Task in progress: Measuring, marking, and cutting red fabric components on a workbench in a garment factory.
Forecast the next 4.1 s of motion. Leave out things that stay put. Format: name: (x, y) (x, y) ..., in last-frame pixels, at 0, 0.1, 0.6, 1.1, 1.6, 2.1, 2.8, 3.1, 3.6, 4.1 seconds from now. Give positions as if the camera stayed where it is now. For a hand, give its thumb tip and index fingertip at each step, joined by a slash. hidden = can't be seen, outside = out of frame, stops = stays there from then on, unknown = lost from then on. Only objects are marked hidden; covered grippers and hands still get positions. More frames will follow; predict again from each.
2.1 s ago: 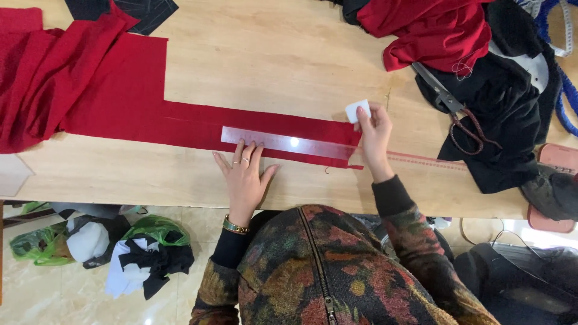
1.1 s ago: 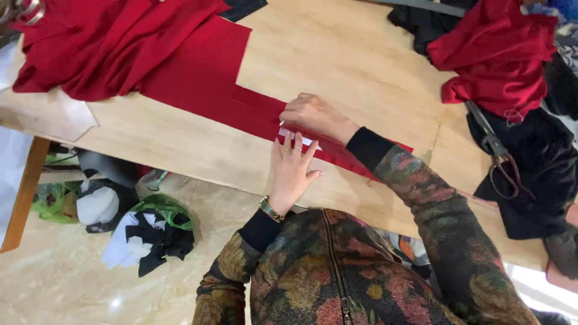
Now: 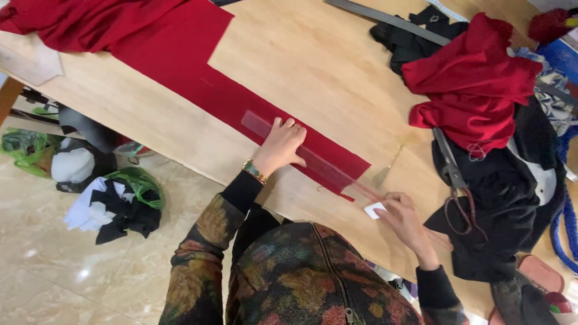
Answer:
clear plastic ruler with red markings: (348, 183) (354, 177) (396, 139) stops
white tailor's chalk: (374, 210) (374, 209) (396, 171) stops
large tailor's scissors: (457, 181) (457, 181) (457, 181) (460, 179) (468, 190) (416, 218) (407, 200) (403, 199) (403, 198) (386, 192)
left hand: (303, 165)/(300, 140) (313, 160)/(310, 140) (345, 194)/(343, 181) (344, 188)/(345, 183) (346, 189)/(346, 183) (349, 190)/(353, 185) (351, 193)/(353, 188) (352, 193)/(354, 188) (353, 195)/(355, 190) (356, 200)/(359, 195)
right hand: (374, 212)/(378, 207) (375, 209)/(378, 205) (398, 175)/(407, 167) (457, 203)/(469, 184) (463, 210)/(468, 191) (446, 221)/(419, 237) (421, 206)/(392, 198) (410, 207)/(392, 199) (413, 205)/(391, 201) (390, 193)/(382, 204)

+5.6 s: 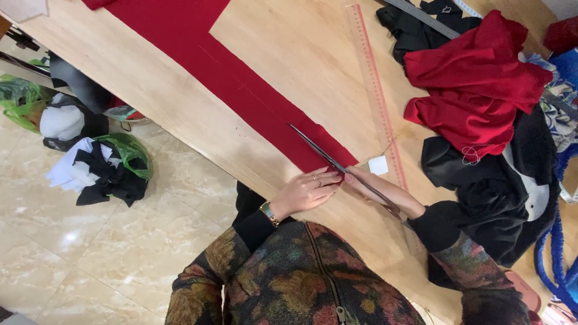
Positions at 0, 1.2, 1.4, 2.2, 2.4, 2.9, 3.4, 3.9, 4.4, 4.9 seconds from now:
large tailor's scissors: (340, 168) (313, 148) (312, 147) (299, 134) (299, 133) (299, 133) (332, 154) (234, 136) (196, 141) (180, 148)
left hand: (334, 193)/(337, 190) (333, 201)/(337, 200) (332, 201)/(336, 201) (332, 202)/(336, 201) (331, 201)/(336, 200) (330, 199)/(336, 197) (279, 181)/(279, 174) (154, 135)/(154, 131) (185, 105)/(189, 95) (191, 96)/(207, 81)
right hand: (338, 170)/(343, 184) (309, 152)/(315, 164) (308, 149)/(316, 164) (294, 138)/(303, 152) (295, 136)/(303, 150) (296, 135)/(305, 150) (336, 172)/(327, 177) (226, 140)/(230, 141) (187, 152)/(187, 157) (168, 160)/(172, 151)

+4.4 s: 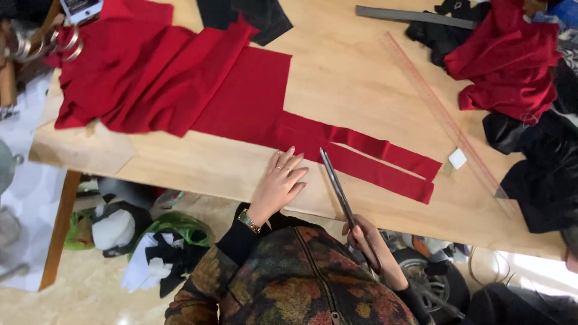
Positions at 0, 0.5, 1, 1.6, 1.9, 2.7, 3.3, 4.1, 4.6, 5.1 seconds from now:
large tailor's scissors: (348, 212) (335, 213) (316, 179) (318, 180) (319, 181) (317, 170) (328, 186) (406, 160) (398, 144) (399, 87)
left hand: (306, 182)/(305, 172) (301, 171)/(309, 153) (296, 169)/(307, 147) (296, 169)/(306, 146) (296, 168)/(306, 146) (296, 168)/(307, 146) (297, 167)/(307, 146) (333, 171)/(333, 148) (332, 165)/(327, 154) (325, 157)/(323, 153)
right hand: (355, 226)/(341, 228) (340, 240)/(318, 227) (319, 192)/(293, 195) (316, 199)/(303, 198) (318, 199)/(302, 199) (318, 190)/(303, 202) (333, 210)/(313, 217) (403, 172)/(390, 170) (412, 155)/(396, 149) (392, 111)/(402, 85)

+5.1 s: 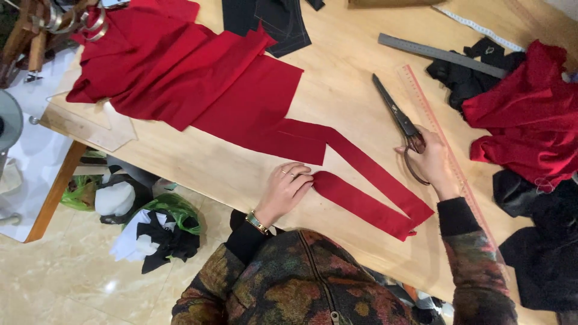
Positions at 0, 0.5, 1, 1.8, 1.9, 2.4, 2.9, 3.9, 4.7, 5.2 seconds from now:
large tailor's scissors: (407, 127) (376, 121) (404, 121) (422, 131) (412, 124) (471, 118) stops
red fabric with long narrow extension: (226, 90) (226, 88) (225, 91) (225, 89) (224, 91) (235, 88) (369, 120) (353, 120) (494, 52) (441, 25)
narrow red fabric strip: (361, 204) (310, 185) (316, 177) (297, 177) (283, 174) (230, 170) (230, 170) (230, 170) (340, 180) (243, 85)
small red fabric panel: (167, 9) (167, 9) (167, 9) (167, 9) (167, 9) (167, 9) (167, 9) (210, 75) (136, 63) (136, 63)
left hand: (312, 183)/(311, 180) (284, 164)/(283, 163) (299, 170)/(301, 155) (266, 140)/(263, 133) (248, 133)/(243, 125) (216, 134)/(208, 128) (183, 118)/(170, 108) (198, 112)/(195, 108) (306, 214)/(327, 202) (245, 125)/(235, 100)
right hand: (394, 150)/(410, 127) (392, 160)/(403, 142) (402, 159)/(419, 139) (414, 166)/(436, 155) (414, 161)/(435, 151) (337, 138)/(340, 137) (534, 164)/(535, 161) (360, 144)/(386, 127) (502, 70)/(500, 72) (469, 151)/(494, 144)

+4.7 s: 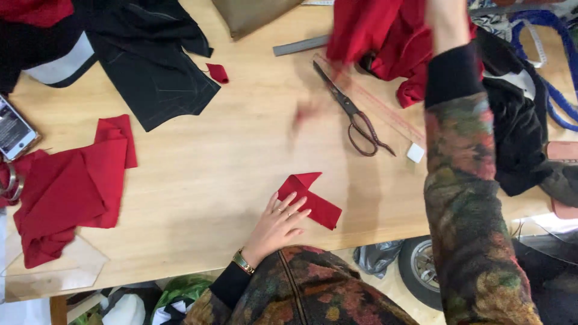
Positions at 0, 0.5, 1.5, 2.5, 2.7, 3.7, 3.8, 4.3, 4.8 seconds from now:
red fabric with long narrow extension: (366, 27) (314, 28) stops
narrow red fabric strip: (307, 197) (181, 166) (143, 200) stops
red fabric with pointed corner: (411, 54) (433, 50) (303, 108) (286, 113) (291, 109) (391, 137) (392, 134) (389, 122) (385, 114)
left hand: (303, 231)/(313, 211) (205, 188)/(185, 172) (232, 195)/(216, 181) (145, 210)/(129, 208) (115, 229)/(125, 213) (248, 160)/(248, 164) (235, 160)/(233, 163) (278, 189)/(274, 178) (234, 175)/(235, 175)
right hand: (382, 33)/(383, 34) (401, 100)/(415, 84) (360, 156)/(377, 143) (337, 149)/(335, 137) (359, 142)/(349, 138) (474, 167)/(461, 155) (468, 164)/(462, 160) (442, 174)/(444, 172) (450, 116)/(444, 116)

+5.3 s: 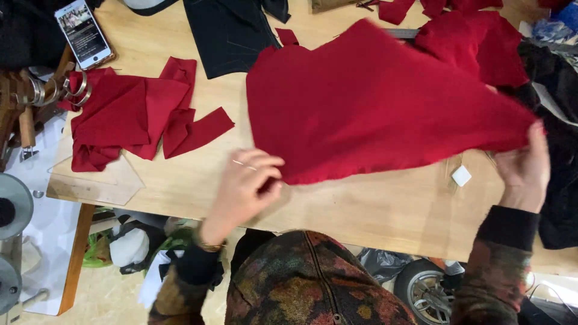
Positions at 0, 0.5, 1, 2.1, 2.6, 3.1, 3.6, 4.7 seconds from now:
narrow red fabric strip: (192, 135) (192, 135) (192, 135) (268, 175) (323, 191) (334, 170) (334, 170) (326, 163)
red fabric with pointed corner: (379, 104) (387, 131) (391, 136) (400, 132) stops
left hand: (281, 180)/(277, 179) (319, 206)/(318, 195) (296, 132)/(292, 115) (299, 203)/(308, 197) (294, 164)/(298, 156) (307, 127)/(311, 115) (299, 111)/(307, 94) (282, 118)/(271, 112)
right hand: (534, 122)/(529, 112) (464, 157)/(483, 146) (438, 144)/(451, 132) (301, 208)/(319, 183) (370, 221)/(380, 214) (394, 179)/(408, 168) (395, 164)/(409, 156) (357, 196)/(363, 196)

